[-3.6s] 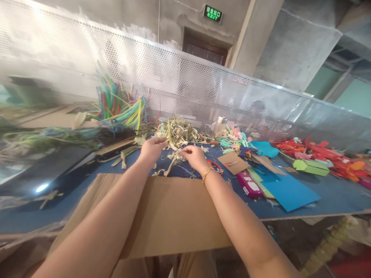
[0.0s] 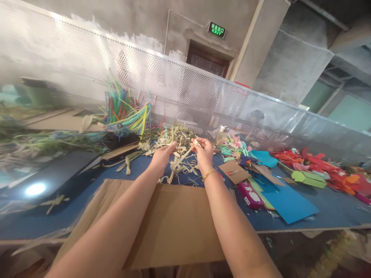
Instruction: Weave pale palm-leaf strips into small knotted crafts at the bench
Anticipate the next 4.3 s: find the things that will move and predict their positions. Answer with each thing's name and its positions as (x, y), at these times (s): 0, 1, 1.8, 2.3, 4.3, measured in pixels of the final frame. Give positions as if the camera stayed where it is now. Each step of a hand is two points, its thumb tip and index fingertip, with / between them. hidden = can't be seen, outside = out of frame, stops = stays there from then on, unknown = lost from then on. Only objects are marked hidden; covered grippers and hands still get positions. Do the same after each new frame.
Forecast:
pale palm-leaf strip: (187, 152) (194, 154) (182, 144) (189, 154) (134, 139)
left hand: (178, 144)/(177, 151) (186, 165)/(180, 166) (182, 152)/(179, 154) (188, 168)/(188, 161) (142, 138)/(137, 139)
right hand: (195, 142)/(198, 140) (211, 140)/(208, 144) (179, 148)/(179, 150) unknown

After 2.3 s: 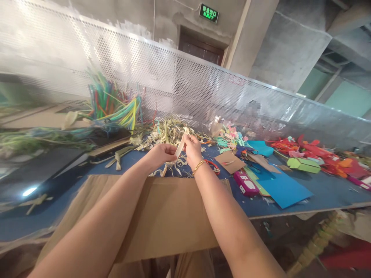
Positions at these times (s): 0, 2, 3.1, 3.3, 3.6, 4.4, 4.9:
pale palm-leaf strip: (181, 145) (120, 132) (174, 133) (176, 133) (176, 144) (150, 124) (147, 127)
left hand: (180, 159)/(180, 153) (128, 131)/(123, 132) (173, 140)/(170, 146) (176, 144)/(172, 152) (174, 151)/(171, 157) (151, 142)/(154, 143) (157, 146)/(155, 140)

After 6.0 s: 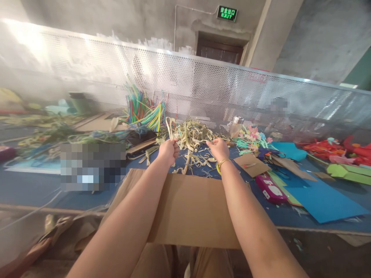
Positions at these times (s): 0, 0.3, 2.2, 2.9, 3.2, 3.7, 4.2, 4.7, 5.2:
pale palm-leaf strip: (170, 129) (165, 129) (159, 133) (174, 129) (183, 131) (186, 132) (188, 133) (180, 131) (177, 131)
wide pale green palm-leaf strip: hidden hidden hidden (185, 145) (187, 145) (191, 145) (189, 150) (189, 146) (196, 143)
left hand: (178, 142)/(176, 141) (175, 141)/(173, 140) (171, 143)/(170, 141) (188, 139)/(182, 145) (189, 141)/(185, 146) (192, 144)/(188, 148) (196, 150)/(187, 151) (189, 144)/(185, 146) (188, 143)/(183, 145)
right hand: (208, 143)/(212, 145) (194, 154)/(195, 152) (190, 141)/(190, 142) (183, 149)/(183, 147) (187, 147)/(188, 148) (192, 141)/(192, 143) (188, 143)/(191, 148) (189, 145)/(192, 143) (197, 142)/(198, 142)

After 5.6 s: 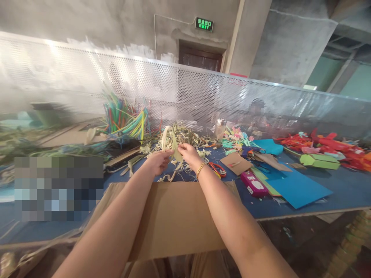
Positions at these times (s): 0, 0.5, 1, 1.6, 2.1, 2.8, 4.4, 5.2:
pale palm-leaf strip: (165, 139) (166, 139) (166, 140) (167, 139) (168, 141) (130, 132) (172, 140) (181, 144)
wide pale green palm-leaf strip: (176, 148) (176, 149) (175, 151) (176, 150) (176, 152) (154, 141) (180, 146) (185, 146)
left hand: (175, 152)/(170, 153) (175, 152)/(170, 154) (177, 153)/(170, 155) (176, 152)/(170, 154) (177, 153)/(171, 155) (150, 136)/(147, 143) (177, 156)/(177, 155) (181, 160)/(177, 163)
right hand: (177, 149)/(177, 149) (176, 150)/(178, 150) (175, 152)/(177, 153) (175, 150)/(177, 152) (174, 152)/(177, 152) (209, 141)/(209, 141) (174, 151)/(179, 151) (172, 151)/(174, 156)

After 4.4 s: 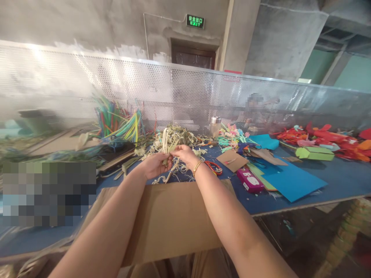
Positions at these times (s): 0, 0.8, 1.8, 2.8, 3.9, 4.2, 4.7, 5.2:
pale palm-leaf strip: (165, 141) (174, 144) (156, 144) (179, 147) (172, 167) (170, 170) (167, 171) (169, 166)
left hand: (170, 157)/(171, 156) (175, 161)/(171, 164) (163, 153)/(158, 155) (174, 156)/(167, 164) (173, 150)/(176, 151) (177, 155)/(178, 156) (174, 158)/(175, 158) (167, 151)/(169, 151)
right hand: (168, 152)/(173, 151) (165, 152)/(167, 157) (214, 135)/(213, 134) (187, 133)/(188, 138) (178, 140)/(180, 145) (174, 142)/(175, 147) (182, 138)/(182, 139) (174, 144)/(175, 147)

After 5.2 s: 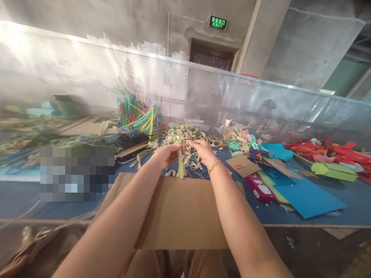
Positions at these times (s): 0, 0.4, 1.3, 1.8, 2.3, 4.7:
pale palm-leaf strip: (181, 162) (185, 166) (182, 163) (177, 154) (175, 148) (172, 131)
left hand: (181, 147)/(182, 147) (186, 151)/(185, 151) (186, 149)/(183, 149) (174, 142)/(171, 143) (168, 137)/(166, 137) (183, 141)/(183, 141)
right hand: (189, 141)/(189, 144) (182, 147)/(182, 148) (183, 143)/(182, 145) (173, 153)/(174, 157) (177, 159)/(181, 163) (181, 140)/(176, 146)

